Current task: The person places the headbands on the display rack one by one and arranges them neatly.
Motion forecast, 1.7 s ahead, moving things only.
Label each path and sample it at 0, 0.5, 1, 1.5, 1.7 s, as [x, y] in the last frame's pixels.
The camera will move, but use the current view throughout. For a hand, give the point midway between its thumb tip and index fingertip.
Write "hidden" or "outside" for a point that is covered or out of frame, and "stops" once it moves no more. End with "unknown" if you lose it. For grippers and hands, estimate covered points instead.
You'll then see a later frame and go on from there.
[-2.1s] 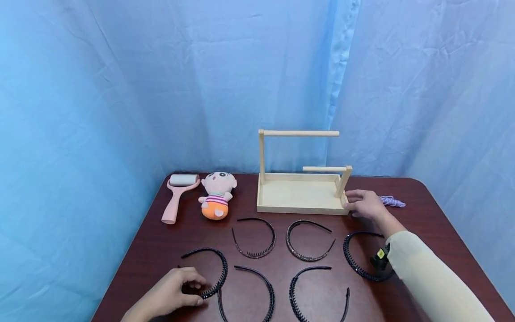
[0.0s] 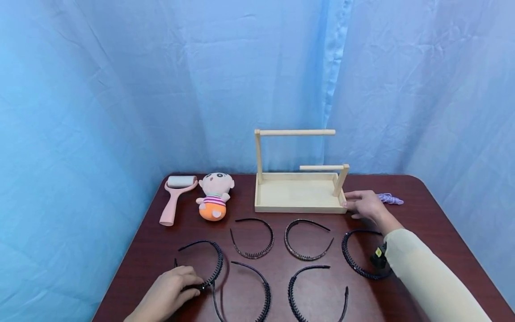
black toothed headband: [220, 267] [220, 257] [226, 251] [247, 225] [259, 205]
left hand: [208, 287] [209, 277] [216, 271] [239, 246] [252, 228]

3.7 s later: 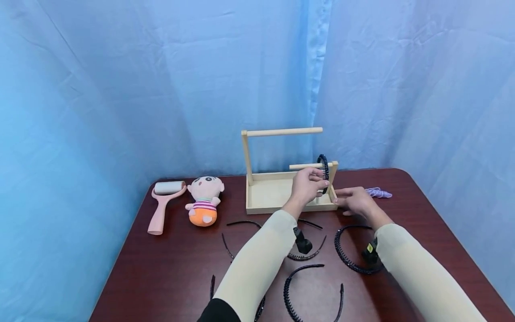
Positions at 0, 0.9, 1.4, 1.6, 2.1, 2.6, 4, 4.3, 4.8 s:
black toothed headband: [261, 308] [261, 308] [261, 308] [261, 308] [261, 308] [261, 308] [251, 311] [251, 310] [245, 288]
left hand: [330, 178] [334, 178] [318, 178] [307, 184] [268, 230] [245, 284] outside outside [232, 306]

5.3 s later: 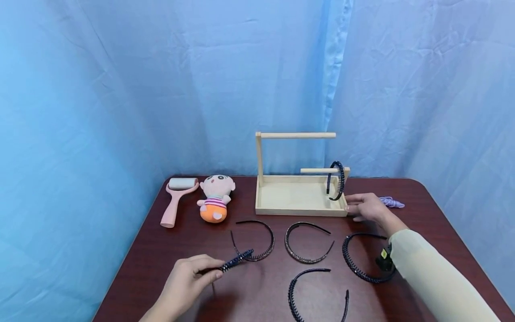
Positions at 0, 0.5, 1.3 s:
black toothed headband: [240, 258] [242, 233] [275, 186]
left hand: [230, 267] [231, 245] [274, 203]

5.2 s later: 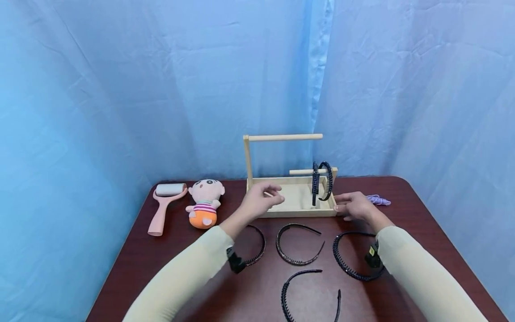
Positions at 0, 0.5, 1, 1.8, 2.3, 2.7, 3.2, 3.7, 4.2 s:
pink beaded headband: [257, 259] [257, 259] [257, 259] [257, 258] [257, 258] [260, 257] [260, 234] [268, 193] [285, 166]
left hand: [287, 194] [257, 235] [250, 255] [250, 263] [252, 264] [252, 263] [255, 245] [268, 212] [289, 182]

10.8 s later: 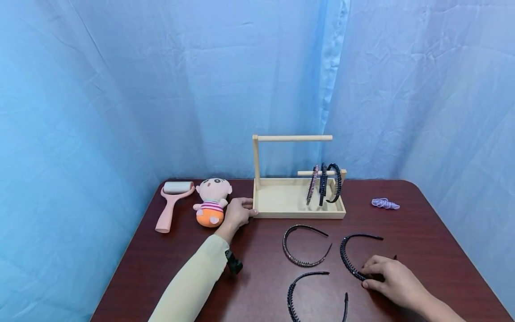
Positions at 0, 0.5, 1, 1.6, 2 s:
black toothed headband: [348, 264] [348, 252] [364, 204] [361, 142] [341, 133]
right hand: [362, 276] [364, 266] [380, 222] [372, 161] [350, 148]

